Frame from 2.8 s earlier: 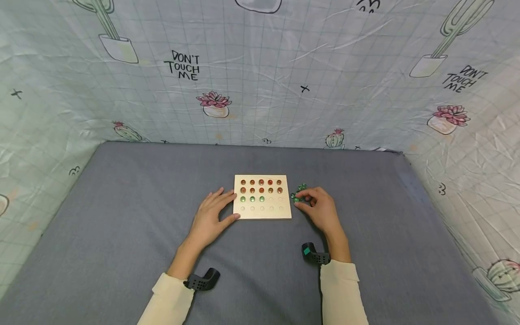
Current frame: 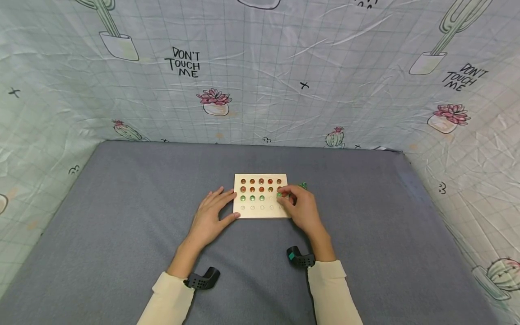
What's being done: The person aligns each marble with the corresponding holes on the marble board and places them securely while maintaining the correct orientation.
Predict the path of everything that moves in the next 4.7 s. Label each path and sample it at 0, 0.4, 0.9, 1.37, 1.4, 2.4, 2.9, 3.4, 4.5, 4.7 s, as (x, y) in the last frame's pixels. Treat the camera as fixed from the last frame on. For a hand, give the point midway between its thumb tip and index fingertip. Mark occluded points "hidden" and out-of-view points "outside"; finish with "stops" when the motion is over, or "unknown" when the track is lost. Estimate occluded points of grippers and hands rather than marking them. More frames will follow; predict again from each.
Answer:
right hand: (277, 196) (273, 198) (272, 200) (272, 201) (272, 201) (276, 197) (297, 193) (302, 202) stops

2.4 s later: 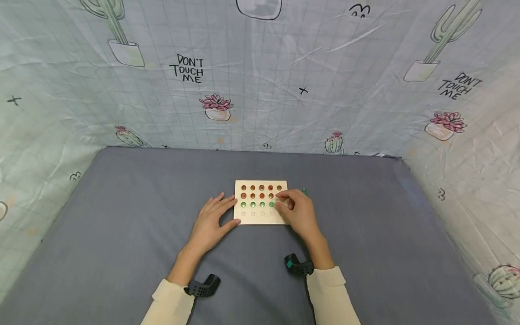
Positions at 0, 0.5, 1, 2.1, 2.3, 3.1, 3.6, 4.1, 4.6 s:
right hand: (276, 201) (296, 196) (301, 206) (300, 206) (300, 207) (300, 206) (300, 205) (297, 204) (291, 204)

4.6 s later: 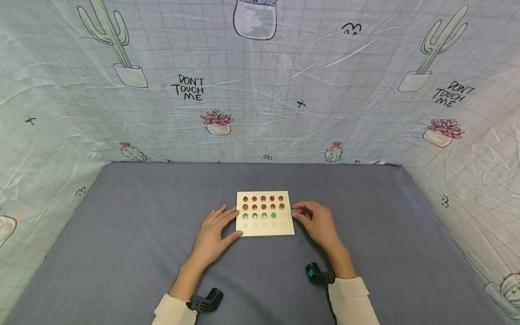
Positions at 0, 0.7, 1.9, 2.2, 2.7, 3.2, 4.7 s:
green glass marble: (294, 211) (285, 213) stops
right hand: (292, 213) (283, 215) (281, 215) (283, 214) (294, 212) (296, 213) (292, 211)

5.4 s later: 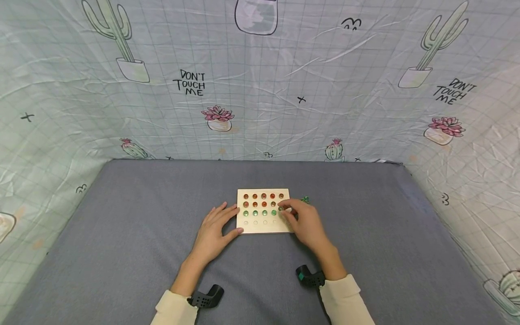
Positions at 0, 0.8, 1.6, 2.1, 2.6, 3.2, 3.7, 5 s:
green glass marble: (281, 209) (270, 213) (260, 216) (253, 219) (249, 222) stops
right hand: (279, 210) (267, 215) (257, 218) (250, 221) (245, 224) (243, 225) (242, 223) (246, 221)

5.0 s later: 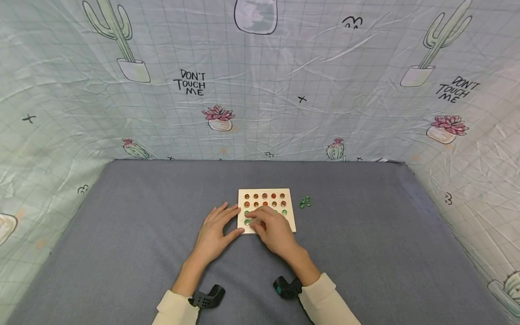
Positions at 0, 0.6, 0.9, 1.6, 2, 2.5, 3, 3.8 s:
right hand: (246, 221) (265, 209) (275, 204) (299, 198) (306, 200) (301, 207) stops

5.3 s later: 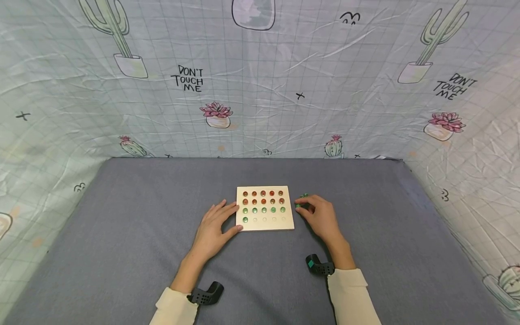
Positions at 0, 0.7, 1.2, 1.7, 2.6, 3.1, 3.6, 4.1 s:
green glass marble: (297, 206) (291, 203) (278, 207) (265, 214) (255, 218) stops
right hand: (295, 207) (289, 204) (275, 208) (262, 215) (251, 221) stops

